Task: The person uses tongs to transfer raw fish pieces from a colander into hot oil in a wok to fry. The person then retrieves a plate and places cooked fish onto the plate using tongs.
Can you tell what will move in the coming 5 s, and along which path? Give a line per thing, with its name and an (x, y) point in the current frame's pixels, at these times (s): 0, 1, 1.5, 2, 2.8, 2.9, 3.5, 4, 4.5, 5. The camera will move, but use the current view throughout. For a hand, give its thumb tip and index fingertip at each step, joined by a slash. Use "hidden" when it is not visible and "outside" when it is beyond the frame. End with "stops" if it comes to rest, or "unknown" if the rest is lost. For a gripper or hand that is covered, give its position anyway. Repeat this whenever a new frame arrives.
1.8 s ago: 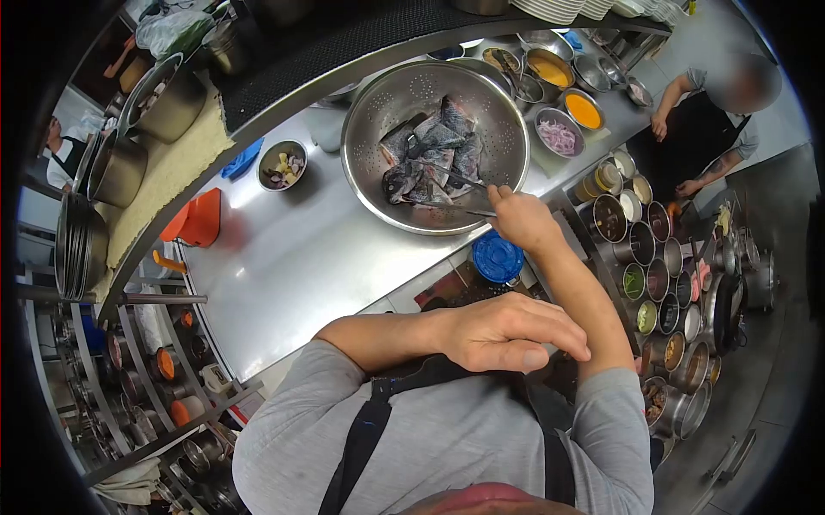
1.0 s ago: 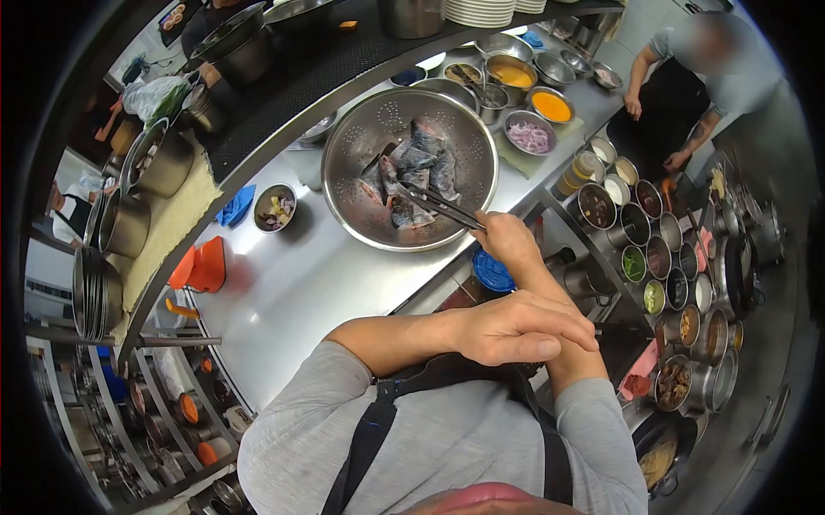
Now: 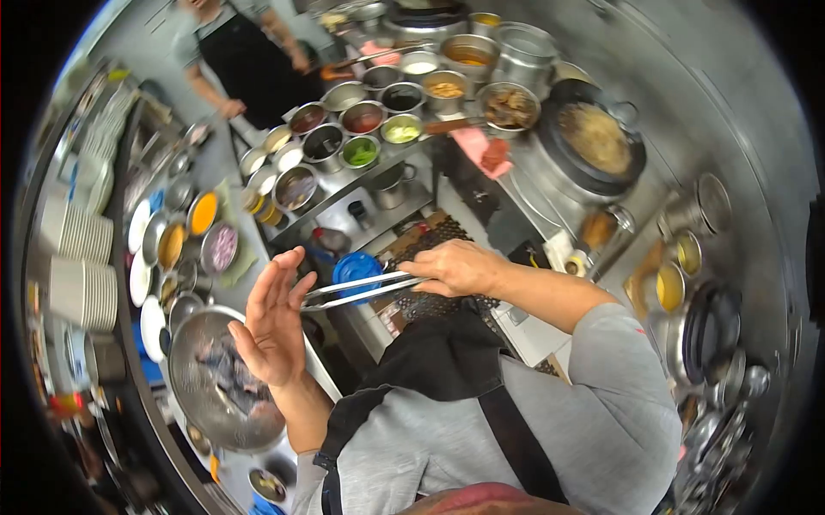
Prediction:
long metal tongs: (363, 287) (614, 147) (600, 143) (582, 124) (248, 339) (241, 342) (242, 363) (236, 365) (209, 341) (212, 350)
raw fish piece: (334, 317) (592, 118) hidden hidden hidden hidden hidden hidden hidden hidden
left hand: (226, 327)/(271, 262) (421, 236)/(456, 224) (406, 238)/(440, 226) (402, 267)/(440, 248) (304, 421)/(307, 380) (302, 425)/(302, 384) (298, 416)/(299, 375) (296, 410)/(298, 368) (290, 418)/(292, 372) (277, 426)/(279, 382)
right hand: (421, 293)/(404, 270) (632, 174)/(637, 171) (614, 160)/(620, 161) (588, 164)/(602, 149) (270, 320)/(253, 304) (261, 322)/(244, 307) (259, 355)/(257, 340) (256, 349)/(248, 336) (225, 325)/(223, 315) (227, 330)/(221, 321)

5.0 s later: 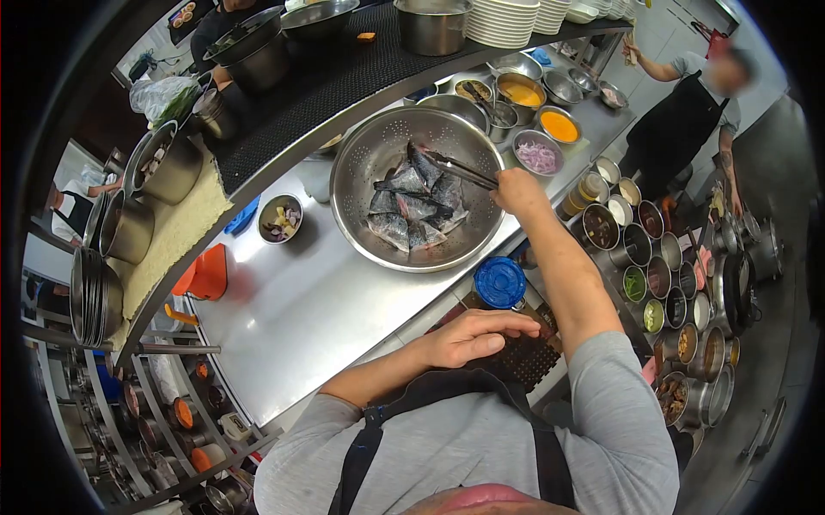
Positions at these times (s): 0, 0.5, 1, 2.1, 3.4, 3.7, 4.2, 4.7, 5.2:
long metal tongs: (465, 173) (481, 156) (529, 242) outside outside outside (661, 414) (644, 351) (589, 462)
dark triangular raw fish piece: (423, 164) (420, 149) (435, 181) (641, 508) hidden hidden hidden hidden hidden
left hand: (501, 341)/(535, 326) (513, 332)/(544, 320) (562, 365)/(585, 361) (633, 488)/(619, 492) (638, 488)/(629, 492) (626, 479)/(622, 484) (590, 432)/(600, 428) (560, 396)/(580, 388) (603, 415)/(603, 416)
right hand: (496, 195)/(502, 186) (518, 185)/(522, 172) (548, 285)/(557, 268) outside outside outside (633, 444)/(643, 445) (625, 386)/(638, 383) (562, 481)/(569, 490)

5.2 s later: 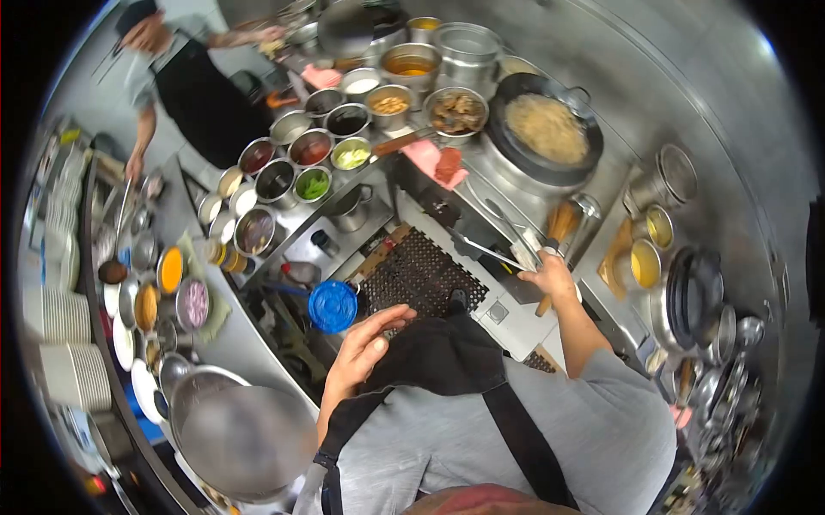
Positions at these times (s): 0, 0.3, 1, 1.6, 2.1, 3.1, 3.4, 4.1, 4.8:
long metal tongs: (504, 242) (575, 242) (594, 151) (601, 203) (604, 227) (622, 237) (616, 261) (603, 239) (588, 239)
left hand: (384, 340)/(404, 308) (420, 287)/(413, 281) (413, 321)/(408, 322) (353, 355)/(350, 355) (350, 359)/(347, 358) (366, 373)/(363, 373) (383, 330)/(379, 332) (400, 280)/(392, 283) (353, 333)/(350, 337)
right hand: (524, 277)/(540, 261) (573, 283)/(586, 279) (577, 179)/(573, 188) (576, 224)/(571, 233) (576, 256)/(572, 264) (591, 266)/(592, 270) (591, 284)/(594, 291) (574, 274)/(585, 287) (573, 264)/(583, 274)

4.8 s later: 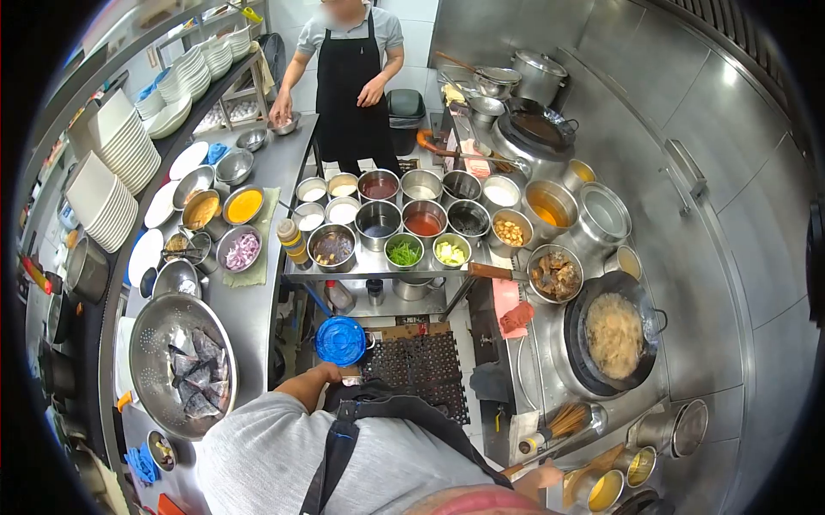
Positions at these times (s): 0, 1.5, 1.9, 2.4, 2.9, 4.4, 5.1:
red cloth: (517, 318) (517, 318) (517, 318) (527, 313) (543, 297) (580, 324) (583, 337)
left hand: (341, 381)/(336, 380) (325, 394)/(322, 395) (484, 317)/(478, 307) (525, 321)/(519, 307) (548, 299)/(552, 303) (584, 333)/(582, 335) (588, 340)/(594, 333)
right hand: (550, 459)/(551, 471) (466, 415)/(471, 411) (475, 441)/(477, 440) (460, 459)/(462, 460) (457, 462)/(459, 465) (456, 481)/(456, 482) (482, 442)/(487, 441)

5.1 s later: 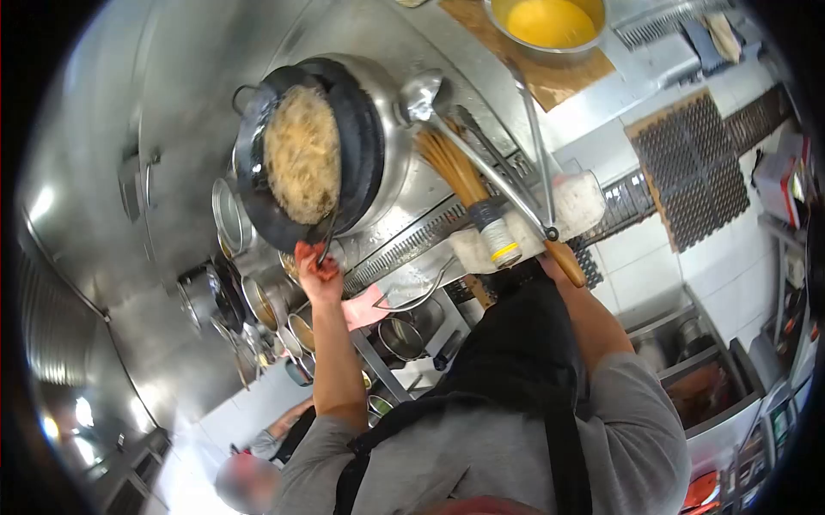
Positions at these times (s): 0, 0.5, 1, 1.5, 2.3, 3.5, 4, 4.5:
red cloth: (314, 261) (321, 259) (322, 259) (320, 259) (316, 254) (325, 290) (354, 307) (360, 309)
left hand: (312, 255)/(302, 243) (317, 253)/(312, 239) (316, 254)/(311, 240) (315, 254)/(312, 241) (314, 250)/(304, 243) (309, 286)/(318, 279) (361, 310)/(356, 310) (413, 336)/(407, 335)
right hand: (537, 252)/(536, 240) (510, 226)/(510, 215) (507, 225)/(507, 215) (502, 223)/(502, 212) (555, 249)/(556, 240) (628, 266)/(638, 253) (610, 257)/(621, 243) (621, 262)/(629, 251)

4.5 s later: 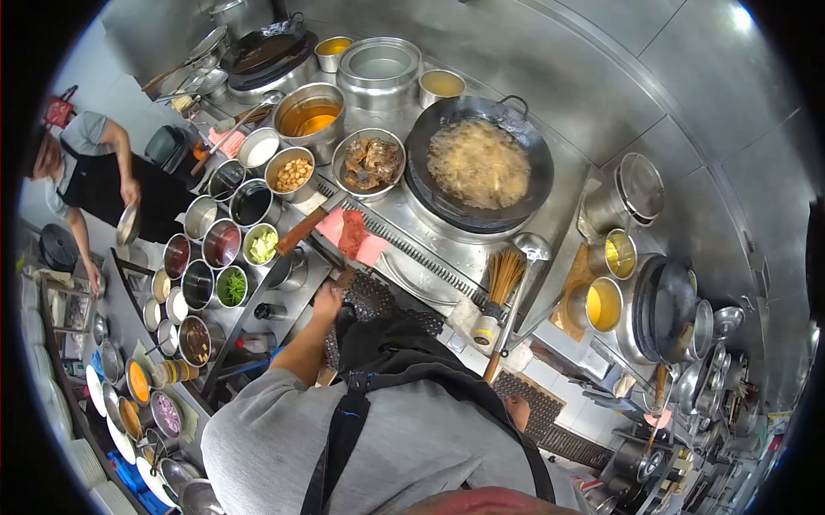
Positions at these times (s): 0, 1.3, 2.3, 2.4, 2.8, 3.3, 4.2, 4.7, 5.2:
large steel colander: (202, 500) (202, 500) (202, 500) (202, 500) (202, 500) outside outside outside outside
steel mixing bowl: (181, 478) (181, 478) (181, 478) (181, 478) (181, 478) (181, 478) (181, 478) (188, 481) (200, 486)
left hand: (340, 291)/(331, 283) (305, 393)/(308, 395) (369, 466)/(374, 467) (373, 483)/(377, 483) outside outside outside (198, 478)/(197, 479) (210, 484)/(210, 482)
right hand: (507, 397)/(510, 397) (441, 395)/(449, 389) (323, 334)/(323, 326) (316, 329)/(317, 323) (301, 364)/(297, 357) (320, 378)/(321, 369) (294, 394)/(295, 384) (444, 385)/(452, 382) (328, 362)/(334, 358)

